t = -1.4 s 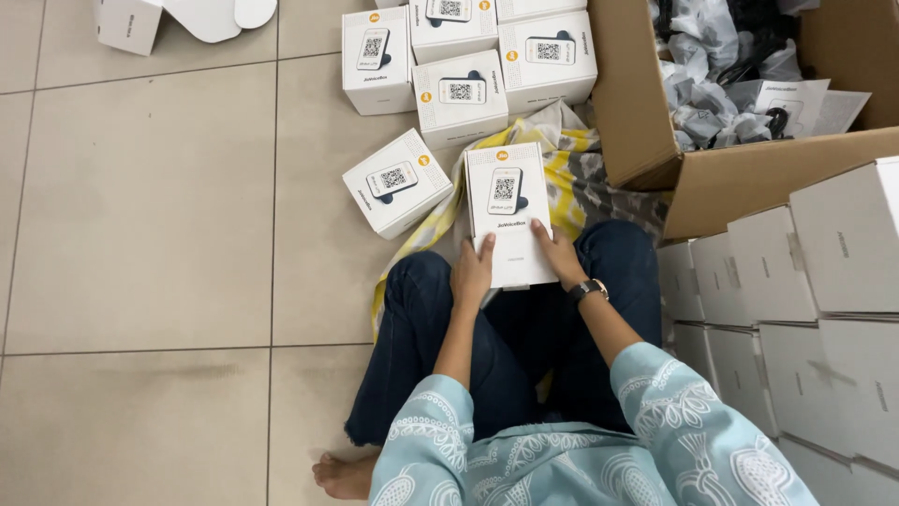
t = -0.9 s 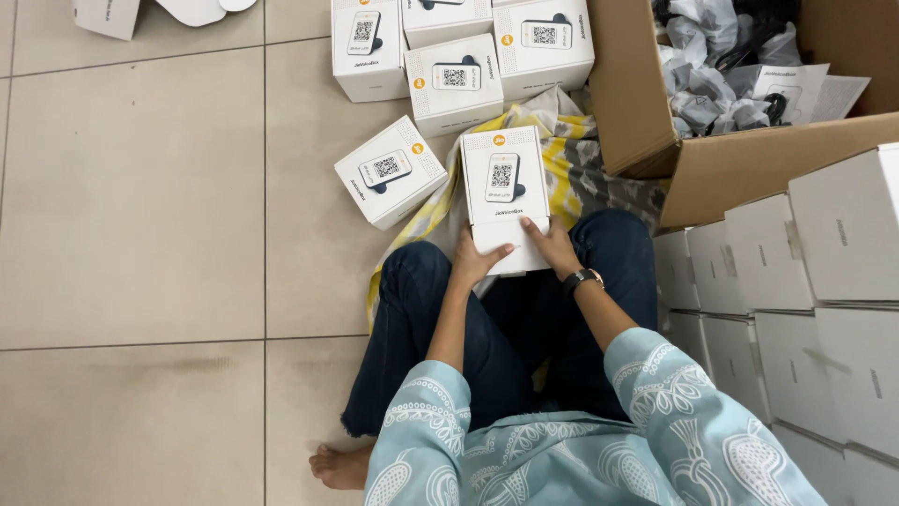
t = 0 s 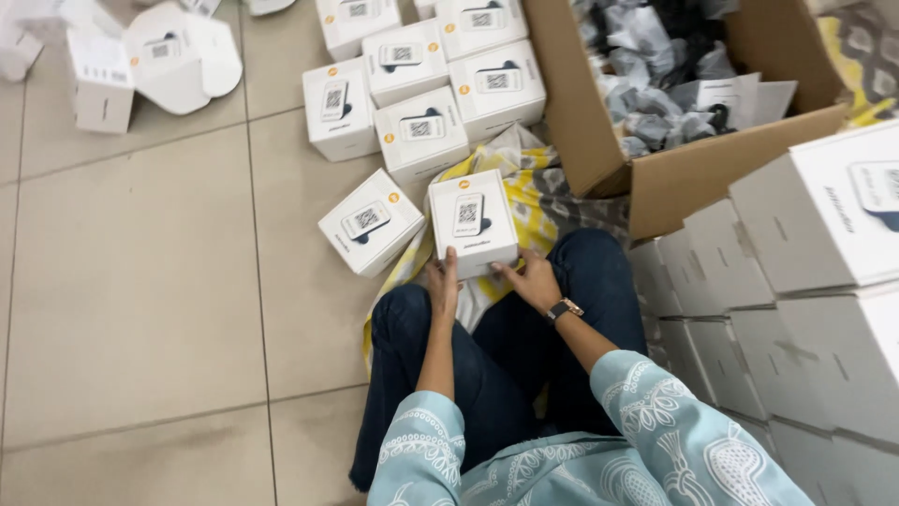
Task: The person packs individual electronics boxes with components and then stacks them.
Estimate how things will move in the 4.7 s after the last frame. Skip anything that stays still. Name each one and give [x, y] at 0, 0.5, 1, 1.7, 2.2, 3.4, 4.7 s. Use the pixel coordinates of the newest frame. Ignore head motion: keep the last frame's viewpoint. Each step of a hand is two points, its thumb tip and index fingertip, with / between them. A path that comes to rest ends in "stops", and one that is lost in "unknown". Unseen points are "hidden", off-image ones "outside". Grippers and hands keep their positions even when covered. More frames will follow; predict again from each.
white JioVoiceBox box: [473, 222] [575, 210] outside outside outside hidden hidden
white JioVoiceBox box: [371, 224] [371, 224] [371, 224] [371, 224] [371, 224] [421, 267] [478, 265]
left hand: [453, 250]/[444, 254] [516, 288]/[484, 228] outside outside outside [389, 296]/[393, 301] [478, 295]/[478, 303]
right hand: [498, 264]/[512, 253] [584, 336]/[648, 266] outside outside unknown

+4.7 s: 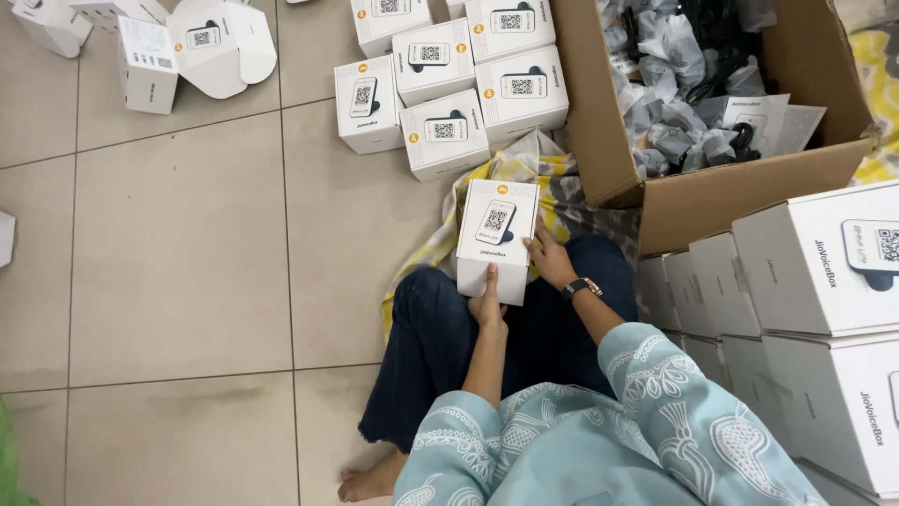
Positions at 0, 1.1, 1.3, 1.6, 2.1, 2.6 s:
white JioVoiceBox box: [496, 236] [526, 243] [520, 239] [523, 233] [516, 234] [514, 237]
left hand: [494, 266]/[494, 276] [511, 288]/[535, 299] [505, 263]/[528, 272] [522, 194]/[505, 171] [517, 254]/[514, 206] [518, 256]/[522, 249]
right hand: [523, 243]/[537, 215] [511, 295]/[511, 286] [512, 301]/[515, 294] [515, 303]/[522, 259] [517, 304]/[523, 265] [516, 307]/[519, 273]

